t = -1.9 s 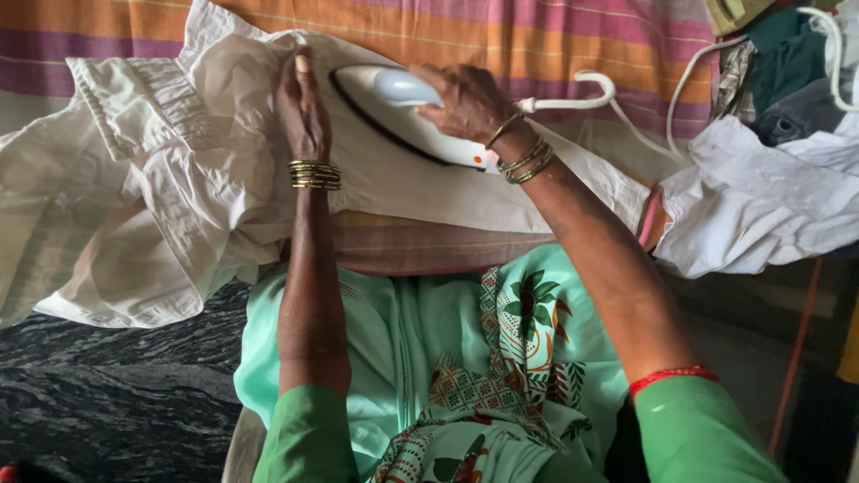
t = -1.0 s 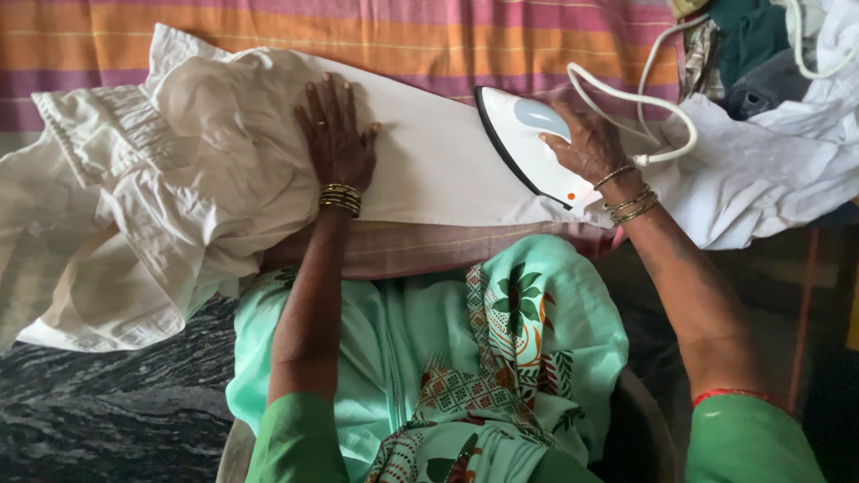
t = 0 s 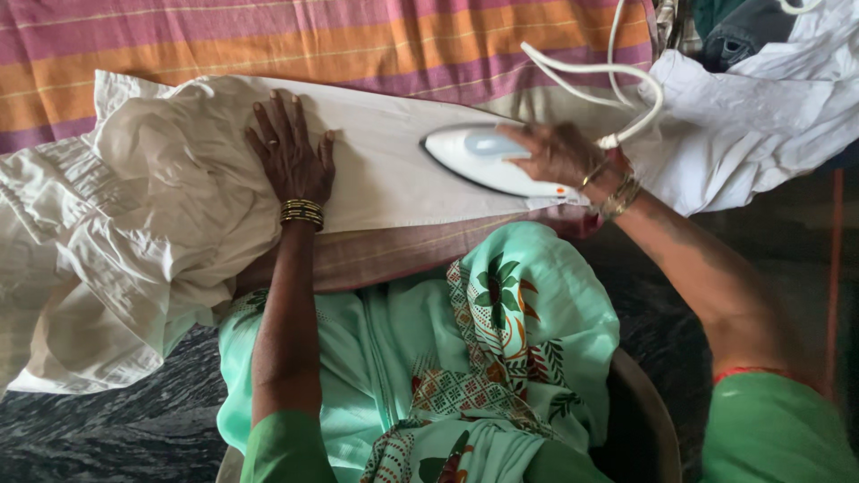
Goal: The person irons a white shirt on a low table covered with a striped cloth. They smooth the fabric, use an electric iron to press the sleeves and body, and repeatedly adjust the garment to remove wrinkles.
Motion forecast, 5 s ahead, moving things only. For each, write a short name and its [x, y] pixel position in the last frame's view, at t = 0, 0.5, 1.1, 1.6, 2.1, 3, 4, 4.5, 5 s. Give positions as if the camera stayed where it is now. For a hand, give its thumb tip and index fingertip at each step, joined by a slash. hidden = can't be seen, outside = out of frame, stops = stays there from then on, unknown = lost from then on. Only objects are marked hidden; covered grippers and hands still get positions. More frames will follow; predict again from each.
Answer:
white electric iron with blue handle: [497, 160] [515, 165] [524, 138] [613, 124] [653, 132] [535, 158] [577, 158] [494, 118] [524, 170]
white long-sleeved shirt: [188, 199] [185, 197] [205, 208] [212, 202] [227, 177] [229, 199] [223, 202] stops
left hand: [331, 134]/[294, 98] [331, 131]/[294, 92] [316, 129]/[277, 87] [275, 140]/[252, 142] [344, 137]/[324, 107] [392, 179]/[367, 139] [389, 180]/[364, 138] [386, 180]/[365, 141] [382, 177]/[363, 138]
right hand: [507, 165]/[500, 128] [527, 174]/[519, 135] [522, 134]/[528, 95] [627, 133]/[654, 97] [670, 136]/[689, 101] [541, 164]/[533, 129] [581, 154]/[586, 118] [499, 111]/[499, 73] [525, 168]/[524, 130]

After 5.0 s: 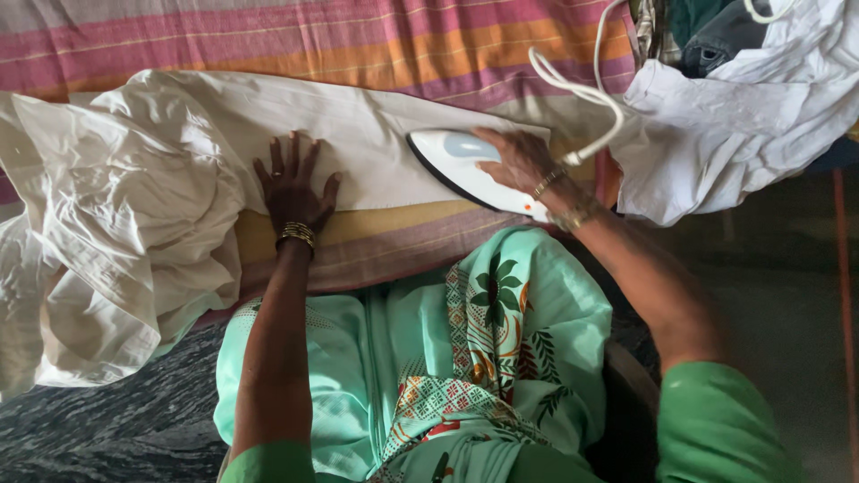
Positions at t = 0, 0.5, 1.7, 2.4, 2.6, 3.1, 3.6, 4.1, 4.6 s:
white electric iron with blue handle: [476, 168] [542, 152] [412, 149] [286, 127] [313, 191] [314, 228] [251, 157] [247, 166] [239, 193]
white long-sleeved shirt: [174, 195] [173, 193] [148, 213] [127, 220] [126, 217] [133, 218] [140, 222] [143, 222] [128, 224]
left hand: [338, 175]/[318, 138] [337, 175]/[316, 138] [270, 172]/[232, 139] [195, 166]/[190, 148] [196, 165]/[190, 145] [195, 171]/[191, 144] [209, 176]/[199, 148] [207, 171]/[195, 147] [180, 162]/[169, 139]
right hand: [478, 166]/[475, 128] [545, 142]/[557, 109] [413, 144]/[413, 103] [291, 128]/[274, 86] [334, 199]/[307, 163] [329, 242]/[308, 201] [255, 148]/[246, 105] [244, 159]/[243, 121] [250, 194]/[245, 154]

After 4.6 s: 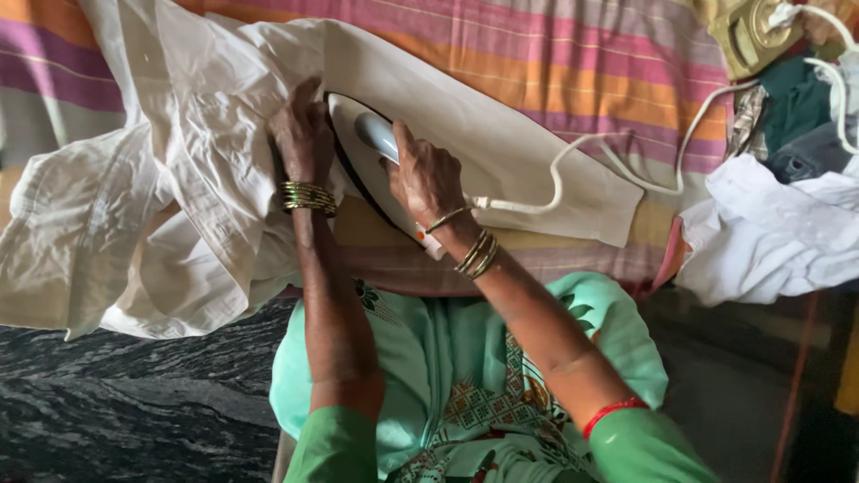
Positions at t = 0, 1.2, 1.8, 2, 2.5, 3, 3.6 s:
white electric iron with blue handle: [378, 161] [512, 140] [602, 231] [543, 220] [580, 231] [613, 215] [496, 127]
white long-sleeved shirt: [242, 154] [292, 152] [275, 158] [259, 154] [255, 154] [271, 159] [265, 163]
left hand: [314, 109]/[314, 84] [431, 146]/[395, 90] [427, 144]/[390, 88] [420, 143]/[383, 87] [412, 140]/[382, 84] [417, 152]/[386, 89] [407, 147]/[374, 90]
right hand: [388, 164]/[399, 126] [521, 133]/[531, 100] [613, 247]/[613, 213] [554, 237]/[547, 202] [588, 235]/[593, 201] [620, 214]/[635, 179] [500, 122]/[508, 79]

